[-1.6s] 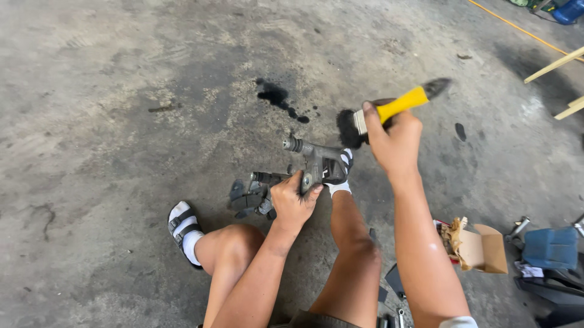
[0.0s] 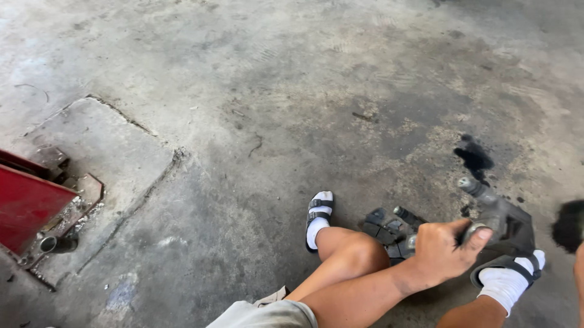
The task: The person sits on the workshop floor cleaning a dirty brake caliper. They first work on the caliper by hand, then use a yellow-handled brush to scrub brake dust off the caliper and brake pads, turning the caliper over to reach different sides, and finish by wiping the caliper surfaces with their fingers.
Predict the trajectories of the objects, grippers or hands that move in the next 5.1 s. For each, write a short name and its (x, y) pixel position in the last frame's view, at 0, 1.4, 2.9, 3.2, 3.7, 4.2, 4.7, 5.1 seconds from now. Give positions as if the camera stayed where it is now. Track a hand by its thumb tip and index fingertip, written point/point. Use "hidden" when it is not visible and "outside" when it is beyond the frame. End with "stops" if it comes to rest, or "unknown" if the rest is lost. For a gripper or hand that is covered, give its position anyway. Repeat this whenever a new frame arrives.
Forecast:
grey metal brake caliper bracket: (488, 232) (334, 163) (411, 198) (407, 196) (429, 215) stops
yellow-handled brush: (571, 226) (419, 136) hidden hidden hidden hidden hidden (475, 206)
left hand: (492, 231)/(474, 236) (335, 166)/(334, 171) (408, 202)/(392, 211) (406, 195)/(395, 204) (430, 218)/(416, 216) (433, 220)/(417, 215) (435, 226)/(414, 216) (441, 230)/(418, 219)
right hand: (570, 208)/(570, 216) (397, 133)/(403, 134) unknown

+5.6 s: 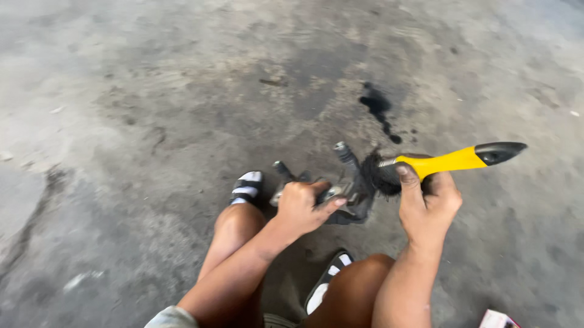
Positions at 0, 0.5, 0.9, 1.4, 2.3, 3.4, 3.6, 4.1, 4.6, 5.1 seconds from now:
grey metal brake caliper bracket: (338, 191) (335, 182) (323, 170) (323, 190) (323, 222) (326, 223) (325, 216) (304, 206) (330, 222) (333, 215)
yellow-handled brush: (436, 164) (426, 170) (405, 180) (417, 182) (358, 256) (389, 256) (345, 277) (338, 293) (390, 251) outside
left hand: (345, 201)/(329, 189) (315, 176)/(325, 178) (287, 161)/(321, 172) (296, 156)/(320, 191) (305, 193)/(326, 232) (326, 191)/(340, 220) (322, 187)/(336, 206) (283, 164)/(291, 196) (325, 179)/(305, 211) (319, 168)/(309, 206)
right hand: (398, 167)/(404, 160) (396, 168)/(401, 156) (372, 177)/(375, 163) (382, 176)/(389, 164) (342, 250)/(347, 244) (364, 242)/(373, 233) (333, 259)/(338, 250) (323, 286)/(328, 277) (363, 258)/(366, 248) (343, 304)/(352, 288)

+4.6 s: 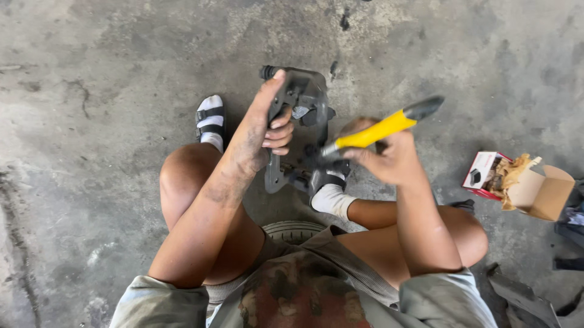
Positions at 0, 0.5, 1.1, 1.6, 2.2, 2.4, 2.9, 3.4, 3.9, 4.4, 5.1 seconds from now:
grey metal brake caliper bracket: (297, 126) (298, 116) (309, 114) (316, 107) (313, 104) (304, 108) (282, 105) (276, 191) (259, 205) (263, 200) (301, 200)
yellow-handled brush: (374, 134) (366, 223) (401, 156) (351, 184) (345, 188) (392, 190) (380, 138) (388, 160) (387, 158) (358, 167) (390, 207)
left hand: (273, 73)/(264, 122) (258, 59)/(265, 115) (306, 67)/(293, 112) (331, 79)/(319, 124) (310, 73)/(299, 121) (272, 75)/(278, 121) (235, 122)/(262, 125) (254, 244)/(252, 209) (255, 251)/(251, 219) (264, 243)/(258, 220) (294, 244)/(284, 228)
right hand: (345, 152)/(346, 140) (333, 207)/(338, 190) (377, 138)/(377, 128) (340, 186)/(333, 178) (341, 168)/(344, 162) (367, 196)/(366, 185) (360, 132)/(361, 134) (367, 164)/(366, 153) (354, 162)/(355, 154) (345, 170)/(349, 161) (375, 238)/(369, 216)

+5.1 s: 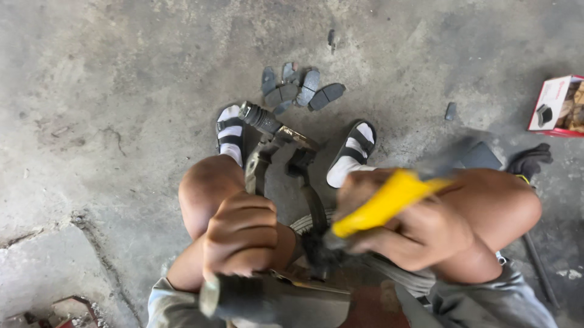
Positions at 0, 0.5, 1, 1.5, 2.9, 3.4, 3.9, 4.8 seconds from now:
grey metal brake caliper bracket: (278, 214) (293, 218) (294, 209) (310, 222) (296, 141) (309, 156) (320, 141) (307, 145)
yellow-handled brush: (376, 208) (359, 242) (393, 260) (355, 187) (563, 142) (356, 174) (342, 181) (331, 186)
left hand: (274, 267)/(265, 249) (296, 267)/(292, 254) (288, 259)/(290, 248) (302, 263)/(302, 257) (266, 66)/(302, 103) (287, 103)/(337, 84) (284, 58)/(344, 44) (276, 102)/(298, 24)
right hand: (362, 248)/(352, 222) (338, 246)/(331, 223) (360, 252)/(346, 225) (343, 190)/(340, 170) (529, 150)/(520, 120) (342, 171)/(333, 160) (341, 177)/(311, 146) (325, 169)/(302, 155)

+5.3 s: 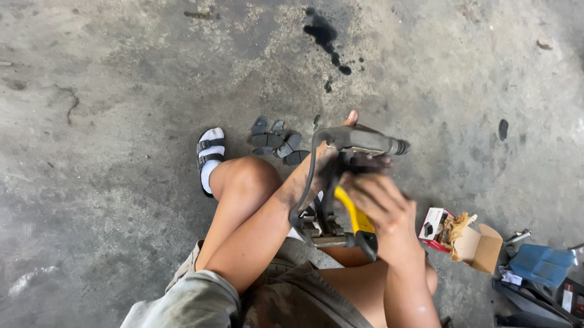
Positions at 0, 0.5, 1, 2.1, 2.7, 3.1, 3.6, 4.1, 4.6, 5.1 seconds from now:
grey metal brake caliper bracket: (330, 184) (330, 180) (332, 181) (282, 183) (279, 186) (266, 174) (282, 171) (291, 172) (299, 170) (290, 173)
yellow-handled brush: (350, 206) (351, 204) (362, 207) (358, 229) (346, 201) (336, 197) (337, 201) (345, 190) (361, 164) (354, 178)
left hand: (343, 124)/(378, 133) (342, 124)/(372, 130) (333, 127)/(367, 124) (285, 111)/(301, 150) (294, 129)/(304, 129) (282, 111)/(284, 140) (285, 109)/(323, 126) (293, 119)/(336, 117) (297, 129)/(333, 91) (297, 126)/(323, 78)
right hand: (357, 204)/(347, 183) (358, 192)/(351, 175) (356, 192)/(352, 178) (349, 223)/(342, 205) (348, 197)/(351, 193) (342, 196)/(342, 190) (340, 198)/(336, 184) (338, 182)/(335, 173) (348, 163)/(355, 155) (340, 166)/(341, 159)

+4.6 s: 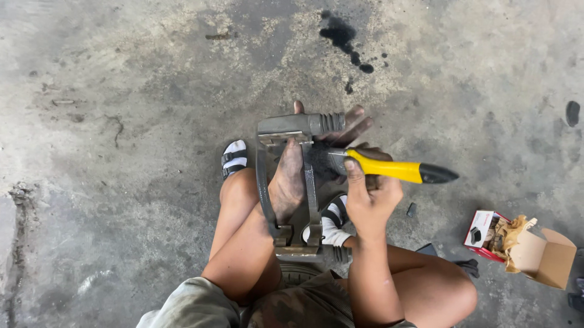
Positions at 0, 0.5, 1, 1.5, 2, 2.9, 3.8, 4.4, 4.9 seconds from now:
grey metal brake caliper bracket: (292, 182) (283, 185) (274, 180) (299, 161) (320, 172) (343, 200) (329, 166) (305, 165) (288, 154)
yellow-handled brush: (379, 168) (369, 184) (410, 203) (367, 187) (377, 187) stops
left hand: (285, 142)/(324, 99) (282, 140)/(312, 87) (263, 116)/(285, 151) (286, 131)/(281, 155) (304, 122)/(305, 155) (358, 205)/(352, 194) (311, 182)/(331, 146) (307, 136)/(306, 154) (283, 129)/(275, 150)
right hand: (353, 170)/(361, 161) (340, 174)/(340, 167) (383, 199)/(387, 194) (355, 173)/(365, 184) (336, 177)/(323, 170) (321, 221)/(341, 193) (385, 223)/(380, 217) (339, 195)/(346, 198) (372, 203)/(380, 206)

